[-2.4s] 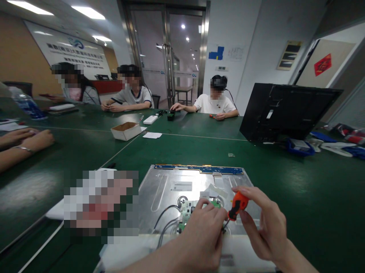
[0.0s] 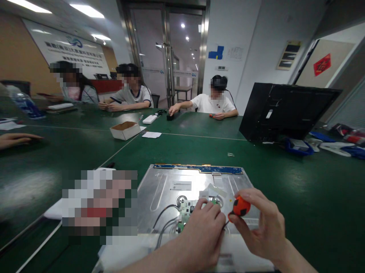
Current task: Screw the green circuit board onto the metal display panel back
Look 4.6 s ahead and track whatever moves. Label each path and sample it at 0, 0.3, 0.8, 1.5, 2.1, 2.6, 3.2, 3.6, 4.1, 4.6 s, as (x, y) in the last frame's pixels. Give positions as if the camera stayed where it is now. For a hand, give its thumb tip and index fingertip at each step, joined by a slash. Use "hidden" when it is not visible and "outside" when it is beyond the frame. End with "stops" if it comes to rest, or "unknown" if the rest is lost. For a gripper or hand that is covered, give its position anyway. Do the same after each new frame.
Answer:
orange and black screwdriver: (238, 209) (237, 209) (238, 210) (237, 210) (237, 209) (245, 208) (260, 183) (249, 220) (253, 227) (265, 203)
metal display panel: (192, 212) (192, 212) (192, 212) (192, 212) (192, 212) (192, 212) (192, 212) (192, 212) (201, 212) (236, 210)
green circuit board: (193, 214) (193, 214) (193, 214) (193, 214) (193, 214) (193, 214) (193, 214) (193, 214) (193, 214) (243, 213)
left hand: (223, 236)/(227, 227) (223, 237)/(226, 227) (222, 236)/(224, 227) (223, 239)/(225, 224) (223, 237)/(224, 226) (224, 235)/(224, 227) (213, 213)/(210, 199) (141, 243)/(152, 213) (144, 249)/(157, 219) (191, 266)/(200, 221)
right hand: (238, 215)/(243, 197) (242, 216)/(241, 199) (242, 218)/(242, 200) (243, 217)/(240, 198) (242, 217)/(241, 198) (245, 214)/(252, 200) (261, 191)/(257, 173) (248, 221)/(236, 206) (252, 228)/(240, 213) (258, 200)/(255, 194)

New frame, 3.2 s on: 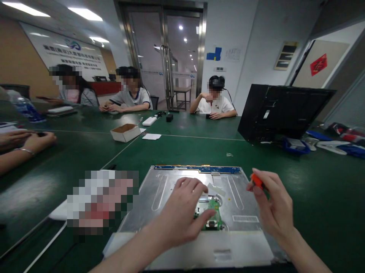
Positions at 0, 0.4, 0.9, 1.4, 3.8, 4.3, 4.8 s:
orange and black screwdriver: (255, 181) (247, 218) (251, 224) (262, 201) hidden hidden (294, 182)
metal display panel: (194, 212) (194, 212) (201, 212) (237, 209) (285, 195) (290, 194) (304, 187)
green circuit board: (203, 213) (203, 213) (203, 213) (241, 210) (297, 198) (303, 198) (313, 191)
left hand: (211, 211)/(209, 198) (143, 241)/(153, 212) (147, 247)/(159, 218) (192, 262)/(200, 219) (271, 238)/(263, 205) (270, 247)/(267, 207) (278, 237)/(252, 186)
right hand: (257, 189)/(252, 172) (246, 219)/(235, 205) (251, 225)/(239, 211) (255, 198)/(253, 193) unknown

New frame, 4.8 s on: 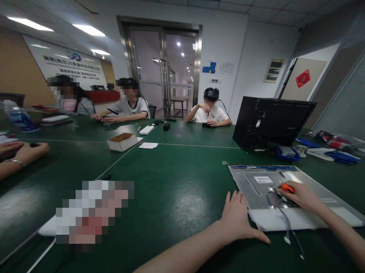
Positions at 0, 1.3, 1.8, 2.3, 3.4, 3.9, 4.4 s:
orange and black screwdriver: (287, 189) (293, 185) (310, 197) (306, 194) (284, 205) (310, 199) (300, 209)
metal display panel: (283, 196) (283, 196) (283, 196) (283, 196) (304, 189) (323, 186) (315, 189)
green circuit board: (290, 199) (290, 199) (290, 199) (290, 199) (314, 192) (335, 190) (328, 194)
left hand: (274, 245)/(248, 194) (286, 228)/(258, 190) (287, 228)/(259, 190) (286, 228)/(260, 190) (272, 224)/(260, 206) (262, 251)/(255, 227) (259, 253)/(254, 228)
right hand: (278, 188)/(280, 191) (290, 185)/(287, 183) (304, 195)/(299, 199) (300, 193)/(298, 197) (279, 203)/(284, 210) (303, 194)/(314, 210) (288, 204)/(299, 218)

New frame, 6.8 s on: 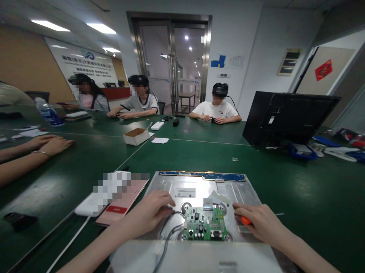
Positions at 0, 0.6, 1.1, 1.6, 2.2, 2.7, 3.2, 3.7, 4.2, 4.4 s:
orange and black screwdriver: (245, 221) (232, 205) (231, 203) (227, 202) (227, 209) (228, 204) (198, 197) (208, 200) (213, 239) (213, 217)
green circuit board: (205, 224) (205, 224) (205, 224) (205, 224) (205, 224) (205, 224) (205, 224) (205, 224) (203, 215) (204, 204)
left hand: (169, 210)/(175, 212) (165, 235)/(177, 230) (176, 211)/(177, 215) (188, 199)/(191, 202) (189, 195)/(191, 199) (184, 194)/(186, 198) (185, 194)/(187, 197) stops
right hand: (247, 221)/(234, 217) (232, 207)/(223, 205) (231, 204)/(224, 204) (230, 203)/(221, 201) (231, 210)/(220, 205) (230, 204)/(220, 202) (198, 199)/(193, 198) (202, 206)/(199, 201) (209, 229)/(201, 222) (216, 211)/(209, 210)

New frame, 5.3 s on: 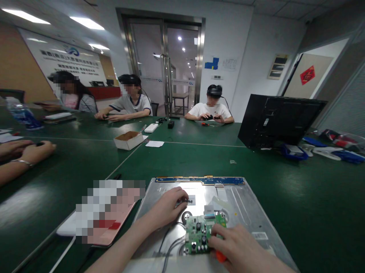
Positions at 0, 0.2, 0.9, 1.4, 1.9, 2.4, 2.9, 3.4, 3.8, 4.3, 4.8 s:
orange and black screwdriver: (220, 256) (220, 257) (242, 199) (238, 204) (233, 194) (232, 197) (232, 198) (233, 199) (233, 199) (225, 192) (207, 189)
green circuit board: (206, 234) (206, 234) (212, 226) stops
left hand: (184, 204)/(187, 204) (184, 204)/(187, 204) (185, 202)/(189, 202) (187, 199)/(192, 198) (190, 193)/(194, 192) (196, 203)/(198, 203) (194, 212)/(197, 213) (196, 213)/(197, 214) (191, 210)/(195, 213) (191, 212)/(193, 213) (188, 212)/(193, 214)
right hand: (220, 259)/(211, 248) (223, 263)/(211, 249) (238, 177)/(225, 191) (236, 183)/(226, 199) (233, 175)/(225, 193) (230, 177)/(222, 194) (231, 179)/(221, 195) (232, 179)/(222, 195) (233, 179)/(222, 195) (217, 179)/(220, 190) (203, 196)/(203, 189)

